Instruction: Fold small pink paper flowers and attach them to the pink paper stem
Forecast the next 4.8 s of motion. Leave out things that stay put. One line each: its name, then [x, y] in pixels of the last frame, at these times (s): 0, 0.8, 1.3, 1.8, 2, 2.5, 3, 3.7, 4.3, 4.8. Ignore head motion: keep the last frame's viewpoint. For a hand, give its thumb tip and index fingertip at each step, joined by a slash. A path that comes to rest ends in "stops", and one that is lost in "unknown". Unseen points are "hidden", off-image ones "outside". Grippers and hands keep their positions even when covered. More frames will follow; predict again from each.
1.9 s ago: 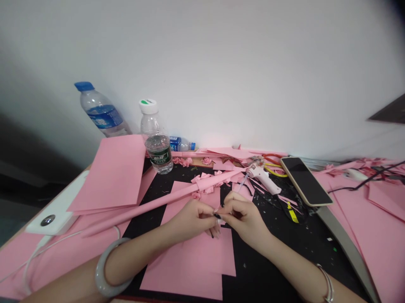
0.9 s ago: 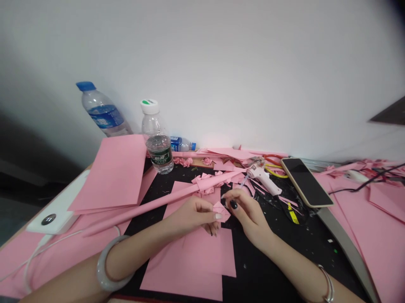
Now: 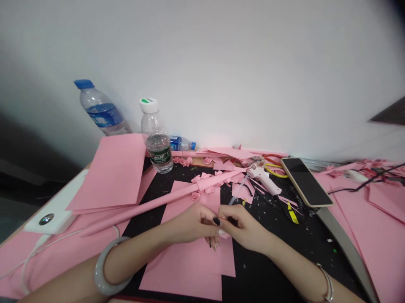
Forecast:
small folded pink paper flower: [222, 229] [220, 210] [215, 203] [216, 208] [216, 207] [214, 203] [218, 210] [218, 218] [217, 209] [221, 209]
left hand: [226, 233]/[226, 243] [224, 213]/[221, 224] [221, 206]/[219, 210] [222, 215]/[221, 221] [225, 217]/[221, 222] [224, 209]/[222, 212] [223, 215]/[222, 220] [225, 224]/[221, 228] [218, 217]/[213, 221] [218, 229]/[215, 224]
right hand: [217, 218]/[229, 230] [227, 199]/[229, 209] [224, 204]/[220, 201] [221, 209]/[223, 216] [222, 207]/[222, 215] [228, 207]/[216, 210] [227, 206]/[226, 208] [220, 212]/[229, 225] [228, 207]/[228, 217] [224, 212]/[231, 224]

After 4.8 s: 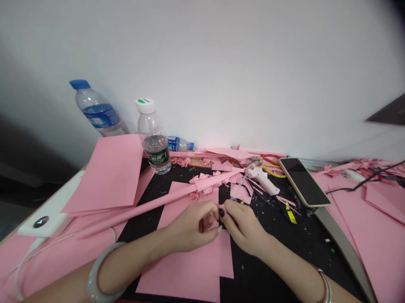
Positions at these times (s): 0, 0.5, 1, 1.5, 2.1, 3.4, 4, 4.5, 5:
small folded pink paper flower: [219, 210] [215, 207] [216, 208] [212, 204] [210, 200] [214, 214] [215, 219] [216, 218] [218, 221]
left hand: [216, 230]/[213, 225] [219, 207]/[221, 214] [219, 205]/[220, 214] [214, 199]/[215, 206] [217, 204]/[217, 206] [223, 225]/[223, 238] [222, 224]/[220, 231] [223, 222]/[221, 231] [226, 224]/[223, 237]
right hand: [222, 213]/[229, 225] [222, 206]/[230, 221] [227, 207]/[215, 204] [224, 212]/[211, 202] [227, 212]/[212, 205] [216, 212]/[216, 220] [227, 221]/[210, 219] [229, 216]/[213, 218] [221, 210]/[228, 226]

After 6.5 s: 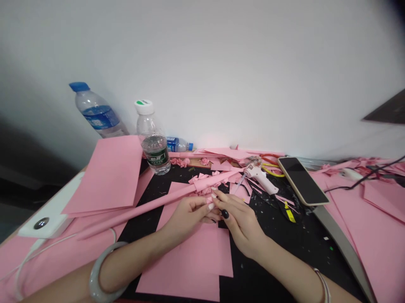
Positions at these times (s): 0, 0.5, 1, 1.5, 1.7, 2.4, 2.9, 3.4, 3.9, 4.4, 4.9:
small folded pink paper flower: [211, 200] [218, 215] [217, 216] [216, 214] [216, 214] [217, 216] [214, 207] stops
left hand: [217, 204]/[222, 207] [220, 215]/[221, 228] [218, 219]/[220, 225] [211, 210]/[215, 220] [215, 212]/[217, 221] [219, 214]/[215, 223] [212, 206]/[217, 211] [211, 205]/[211, 214] [210, 213]/[212, 215] [209, 210]/[210, 216] [210, 207]/[213, 213]
right hand: [223, 212]/[210, 201] [221, 207]/[226, 219] [220, 210]/[230, 225] [222, 206]/[221, 217] [223, 206]/[222, 216] [222, 205]/[221, 214] [222, 203]/[219, 206] [223, 205]/[220, 208] [221, 208]/[218, 211] [220, 209]/[216, 213] [221, 208]/[219, 216]

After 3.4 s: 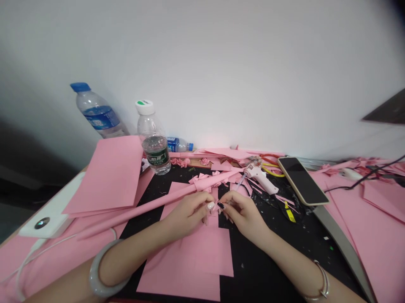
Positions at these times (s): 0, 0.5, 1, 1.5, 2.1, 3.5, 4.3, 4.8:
left hand: [211, 205]/[211, 214] [210, 213]/[212, 215] [209, 210]/[210, 216] [211, 206]/[213, 213] [212, 203]/[214, 206] [207, 215]/[206, 216] [205, 216]/[210, 221] [209, 220]/[210, 221]
right hand: [223, 205]/[220, 208] [221, 208]/[218, 211] [221, 209]/[216, 213] [222, 208]/[220, 216] [224, 203]/[225, 211] [221, 220]/[222, 225] [220, 217]/[221, 226] [221, 217]/[220, 225]

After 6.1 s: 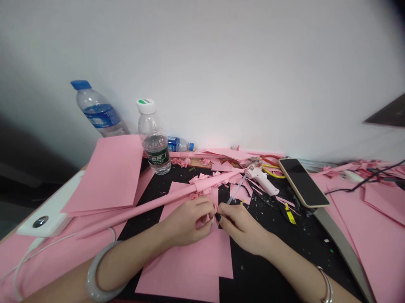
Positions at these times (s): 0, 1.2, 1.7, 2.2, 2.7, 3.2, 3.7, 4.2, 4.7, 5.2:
left hand: [209, 220]/[212, 224] [209, 221]/[212, 226] [210, 223]/[212, 228] [210, 219]/[213, 224] [209, 218]/[212, 223] [208, 218]/[211, 224] [207, 216]/[212, 222] [214, 214]/[212, 222] [218, 215]/[214, 222] [218, 213]/[214, 219]

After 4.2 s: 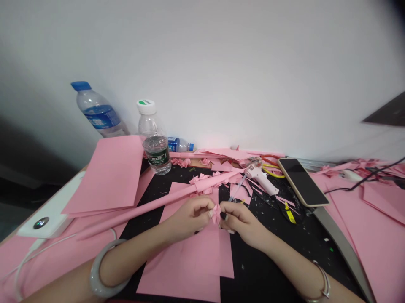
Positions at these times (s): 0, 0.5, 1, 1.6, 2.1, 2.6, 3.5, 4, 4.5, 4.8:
left hand: [215, 214]/[213, 222] [218, 215]/[214, 221] [218, 213]/[214, 219] [218, 215]/[215, 220] [219, 210]/[215, 219] [222, 226]/[213, 224] [220, 213]/[208, 224] [217, 205]/[209, 220] [213, 206]/[208, 221] [211, 206]/[206, 222]
right hand: [221, 218]/[223, 226] [223, 219]/[222, 223] [220, 217]/[221, 223] [216, 212]/[222, 222] [217, 215]/[222, 219] unknown

